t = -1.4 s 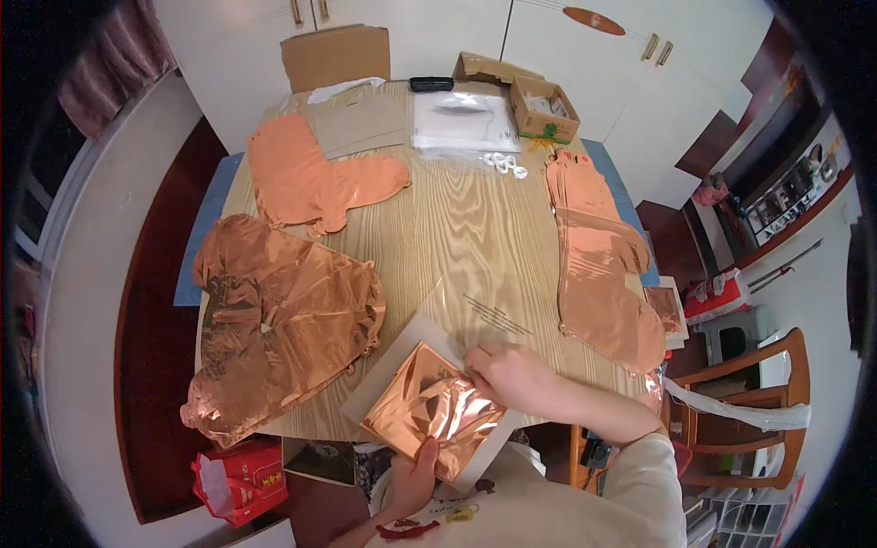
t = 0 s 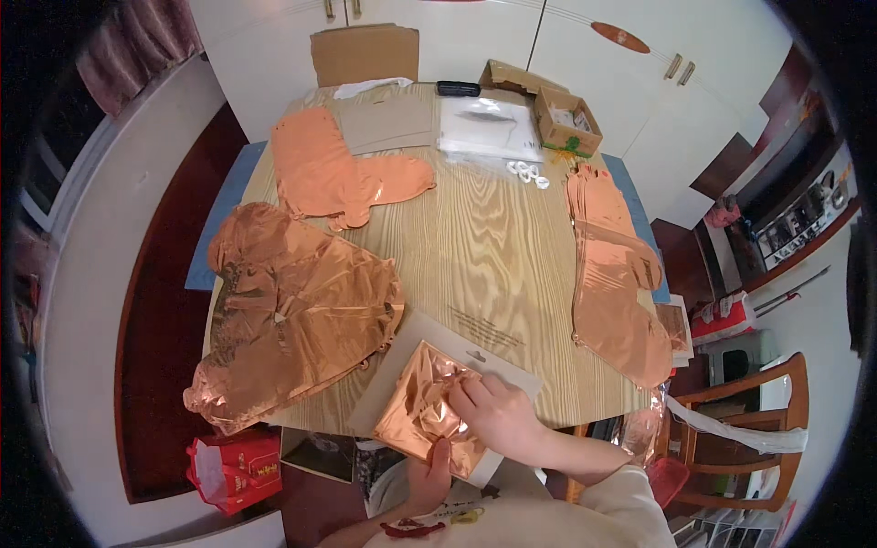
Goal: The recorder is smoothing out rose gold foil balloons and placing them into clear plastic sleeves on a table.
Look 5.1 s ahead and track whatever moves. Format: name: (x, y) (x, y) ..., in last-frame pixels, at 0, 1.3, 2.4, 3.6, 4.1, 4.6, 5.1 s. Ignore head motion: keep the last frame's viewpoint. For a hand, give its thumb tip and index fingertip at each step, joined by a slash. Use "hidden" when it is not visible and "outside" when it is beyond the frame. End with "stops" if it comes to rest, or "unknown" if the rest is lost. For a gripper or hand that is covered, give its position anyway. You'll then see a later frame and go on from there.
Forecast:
folded rose gold foil balloon on cardboard backing: (438, 408) (463, 407) (464, 400) (471, 392) stops
left hand: (444, 443)/(436, 421) (439, 450)/(447, 448) (421, 443)/(403, 412) (393, 410)/(413, 385) (389, 413)/(415, 397) (387, 415)/(413, 401) (441, 404)/(447, 364)
right hand: (466, 409)/(464, 396) (466, 416)/(464, 388) (464, 405)/(457, 365) (458, 454)/(445, 425) (449, 441)/(438, 415) (447, 439)/(435, 414) (446, 440)/(443, 422)

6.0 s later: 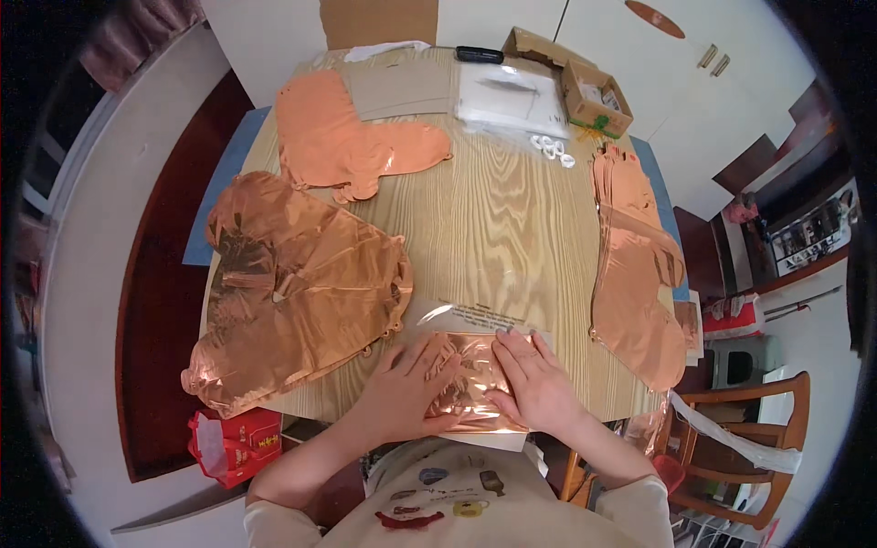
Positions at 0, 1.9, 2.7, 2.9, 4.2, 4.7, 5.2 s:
folded rose gold foil balloon on cardboard backing: (477, 382) (487, 364) (481, 359) (483, 360) (478, 337) stops
clear plastic sleeve with warning text: (480, 352) (482, 337) (479, 332) (479, 333) (477, 309) stops
left hand: (455, 419)/(452, 355) (424, 434)/(422, 420) (467, 424)/(478, 371) (471, 412)/(484, 371) (458, 386)/(466, 370) stops
right hand: (490, 394)/(501, 345) (466, 425)/(453, 402) (547, 403)/(541, 386) (552, 401)/(544, 380) (497, 403)/(517, 376) (494, 404)/(529, 364) (496, 402)/(527, 358)

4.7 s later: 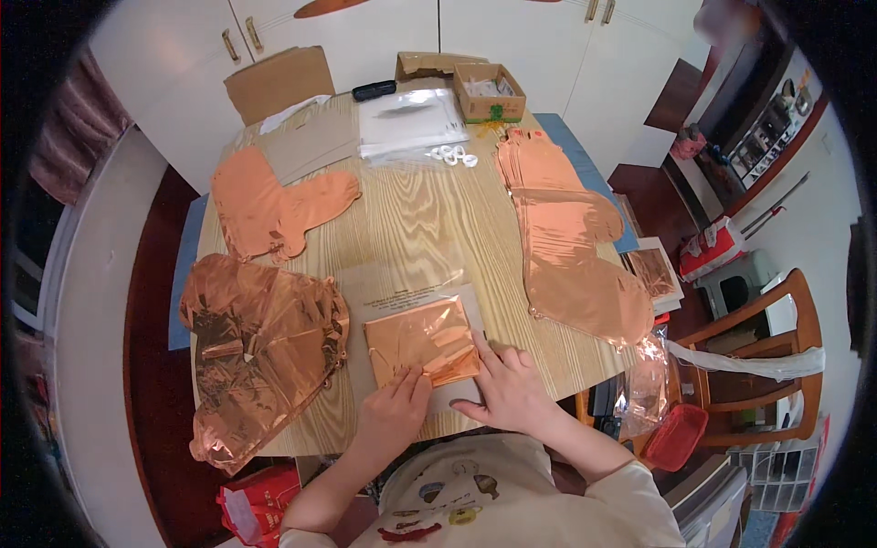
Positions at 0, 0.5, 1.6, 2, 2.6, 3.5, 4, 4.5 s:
left hand: (417, 394)/(421, 377) (421, 395)/(422, 379) (455, 378)/(460, 327) (455, 379)/(449, 327) (431, 409)/(416, 333) (403, 427)/(406, 398) (403, 417)/(405, 390) (406, 419)/(413, 394)
right hand: (459, 405)/(483, 359) (460, 402)/(477, 354) (479, 410)/(484, 373) (467, 364)/(458, 313) (474, 396)/(457, 311) (458, 402)/(437, 352) (441, 366)/(422, 341) (438, 360)/(430, 347)

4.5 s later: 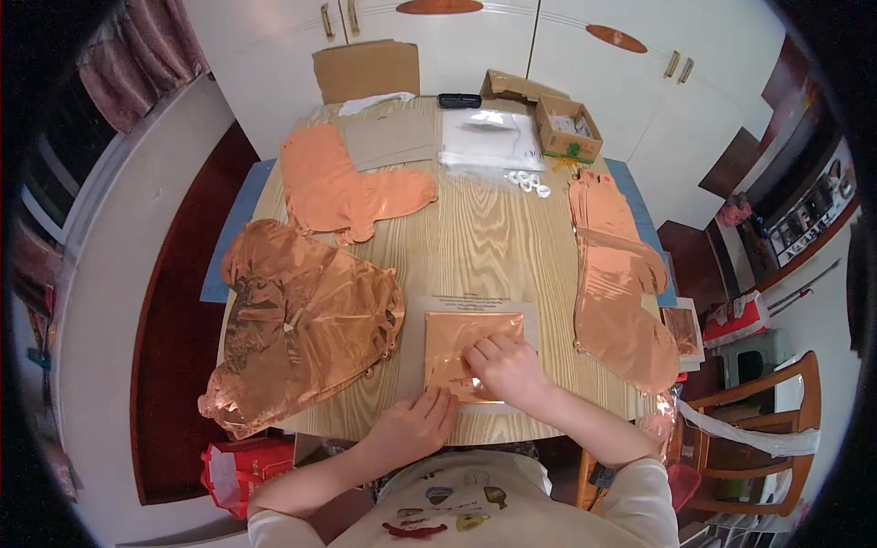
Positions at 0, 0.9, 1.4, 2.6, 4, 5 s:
folded rose gold foil balloon on cardboard backing: (474, 356) (466, 411) (470, 406) (468, 408) (478, 390) (461, 409)
clear plastic sleeve with warning text: (471, 332) (467, 388) (468, 385) (467, 389) (475, 383) (461, 403)
left hand: (437, 422)/(450, 399) (458, 463)/(469, 464) (462, 461)/(471, 461) (463, 464)/(469, 461) (462, 462)/(480, 453) (438, 462)/(446, 458)
right hand: (480, 372)/(476, 358) (473, 444)/(465, 425) (476, 440)/(468, 420) (497, 446)/(491, 427) (480, 445)/(473, 426) (512, 355)/(504, 343)

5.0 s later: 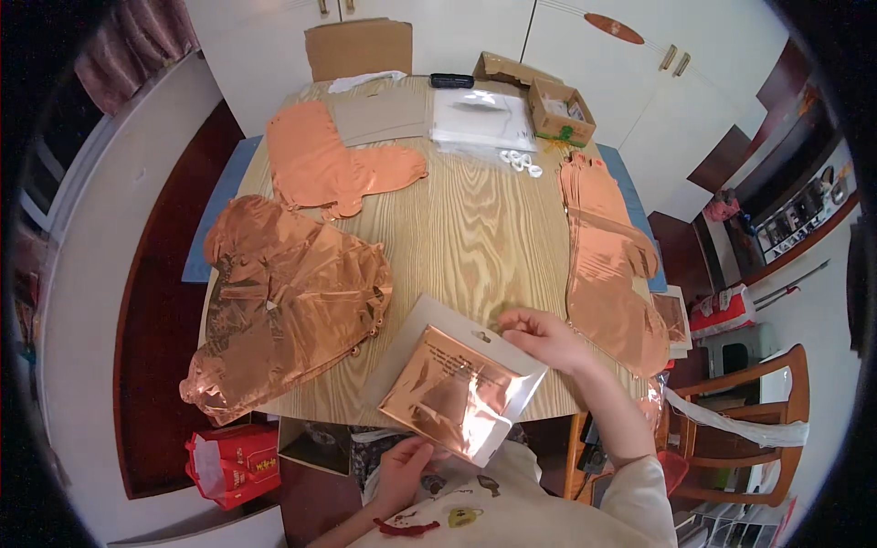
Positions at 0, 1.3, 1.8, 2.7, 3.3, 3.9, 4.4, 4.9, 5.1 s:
folded rose gold foil balloon on cardboard backing: (449, 390) (447, 397) (445, 395) (449, 396) (448, 390) (456, 375) (461, 367) (464, 343) (462, 325)
clear plastic sleeve with warning text: (449, 384) (448, 389) (445, 388) (449, 390) (447, 385) (454, 368) (459, 362) (461, 343) (462, 323)
left hand: (426, 446)/(435, 442) (424, 447)/(428, 446) (425, 447)/(427, 447) (426, 446)/(427, 442) (434, 444)/(439, 439) (453, 444)/(460, 436) (463, 457)/(468, 447) (415, 400)/(426, 378) (424, 388)/(435, 364)
right hand: (503, 334)/(494, 322) (496, 345)/(492, 348) (492, 343)/(479, 333) (494, 337)/(481, 329) (503, 348)/(510, 314) (470, 433)/(466, 407) (482, 425)/(479, 401) (503, 393)/(493, 376) (501, 381)/(490, 364)

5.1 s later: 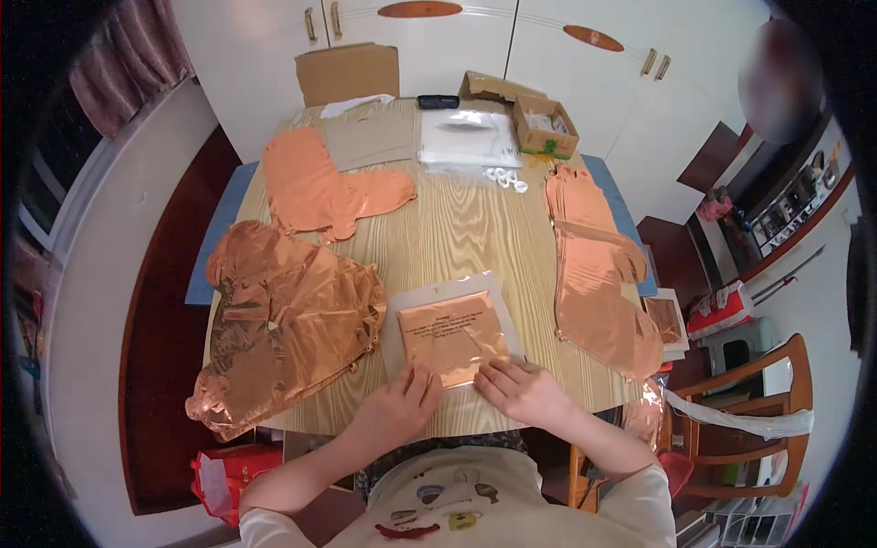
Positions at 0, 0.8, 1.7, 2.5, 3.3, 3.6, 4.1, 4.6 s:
folded rose gold foil balloon on cardboard backing: (454, 338) (445, 305) (456, 290) (449, 319) (446, 336) stops
clear plastic sleeve with warning text: (454, 337) (445, 305) (456, 286) (449, 316) (446, 333) stops
small white ribbon coil: (521, 186) (521, 186) (471, 333) hidden hidden hidden hidden hidden
left hand: (420, 400)/(430, 377) (404, 349)/(410, 326) (407, 322)/(408, 312) (417, 369)/(422, 340) (472, 375)/(478, 320) (466, 383)/(478, 320) (459, 386)/(477, 318) (462, 387)/(482, 329)
right hand: (494, 391)/(482, 375) (498, 279)/(491, 268) (498, 339)/(491, 327) (471, 408)/(458, 369) (457, 217)/(464, 217) (526, 313)/(522, 306) (529, 408)/(523, 402) (516, 379)/(513, 361)

